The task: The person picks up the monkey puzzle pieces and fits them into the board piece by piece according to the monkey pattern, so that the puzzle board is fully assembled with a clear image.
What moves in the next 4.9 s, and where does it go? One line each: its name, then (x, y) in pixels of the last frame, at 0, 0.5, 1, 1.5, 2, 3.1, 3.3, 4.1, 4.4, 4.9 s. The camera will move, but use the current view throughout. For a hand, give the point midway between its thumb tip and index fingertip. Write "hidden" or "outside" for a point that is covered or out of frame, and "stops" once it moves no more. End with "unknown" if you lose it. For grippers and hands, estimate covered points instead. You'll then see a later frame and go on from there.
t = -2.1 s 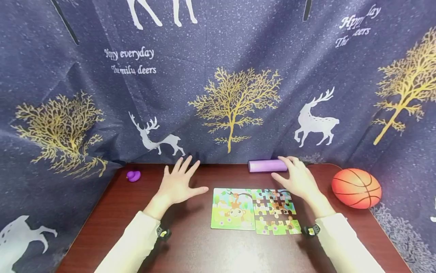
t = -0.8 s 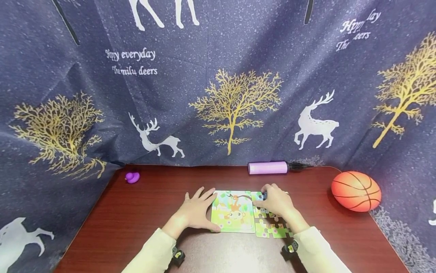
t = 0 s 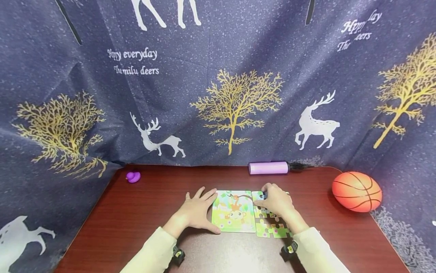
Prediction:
light blue leafy corner puzzle piece: (258, 196) (257, 195) (256, 194) (248, 195) (227, 197) (220, 197) stops
right hand: (258, 198) (258, 196) (258, 191) (250, 192) (230, 197) (224, 195) (224, 195) (239, 193) (252, 192) (269, 193)

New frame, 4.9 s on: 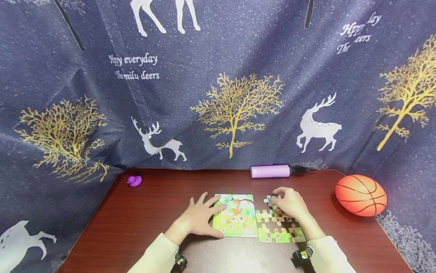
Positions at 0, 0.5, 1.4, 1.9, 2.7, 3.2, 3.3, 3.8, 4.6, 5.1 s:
blue edge puzzle piece with monkey tail: (270, 200) (270, 200) (271, 199) (271, 199) (269, 199) (268, 198) (268, 199) (268, 195) (251, 199) (239, 201)
right hand: (271, 197) (273, 201) (273, 202) (274, 203) (272, 201) (271, 201) (271, 200) (271, 200) (255, 197) (245, 201)

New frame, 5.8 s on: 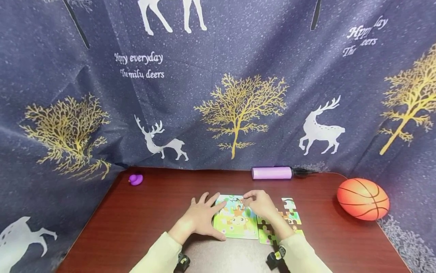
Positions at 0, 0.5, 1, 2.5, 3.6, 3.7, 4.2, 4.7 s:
pale corner puzzle piece with branch: (289, 203) (289, 203) (289, 203) (288, 202) (288, 203) (288, 203) (284, 200) (267, 201)
left hand: (225, 220) (225, 220) (225, 220) (237, 219) (241, 220) stops
right hand: (243, 201) (241, 200) (240, 200) (288, 202) (292, 200) (292, 200) (288, 197) (271, 199)

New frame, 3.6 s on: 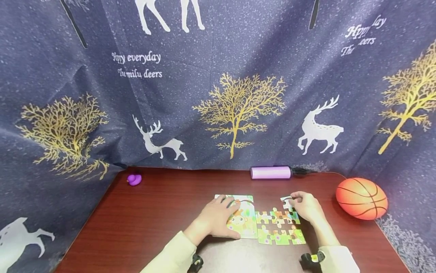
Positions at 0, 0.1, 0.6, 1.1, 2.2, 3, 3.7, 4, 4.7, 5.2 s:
pale corner puzzle piece with branch: (287, 202) (287, 203) (283, 200) (266, 201) (247, 202) stops
left hand: (240, 220) (240, 220) (240, 220) (240, 220) (240, 220) (242, 222) (242, 222) (242, 222) (228, 223) (221, 223)
right hand: (291, 200) (291, 200) (287, 196) (270, 199) (249, 201) (262, 202) (265, 217) (266, 220) stops

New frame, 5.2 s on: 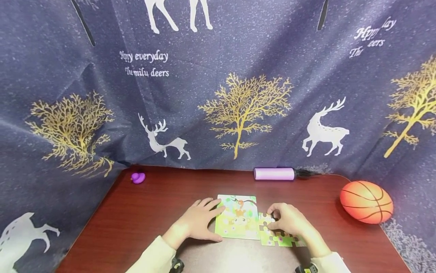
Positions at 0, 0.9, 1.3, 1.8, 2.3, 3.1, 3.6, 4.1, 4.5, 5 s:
yellow-green edge puzzle piece: (266, 219) (266, 217) (266, 216) (263, 214) (256, 216) (235, 216) (229, 216) (227, 215) stops
right hand: (268, 223) (266, 221) (266, 217) (264, 212) (260, 216) (241, 216) (235, 215) stops

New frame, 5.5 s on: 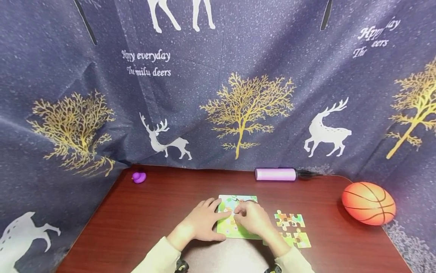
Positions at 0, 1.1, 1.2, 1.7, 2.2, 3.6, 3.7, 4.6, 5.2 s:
orange monkey face center puzzle piece: (282, 218) (282, 218) (282, 218) (281, 218) (281, 218) (279, 219) (279, 219) (245, 216) (241, 215)
right hand: (234, 216) (280, 218) (281, 219) (281, 222) (282, 222) (281, 215) (281, 215) (248, 210) (242, 210)

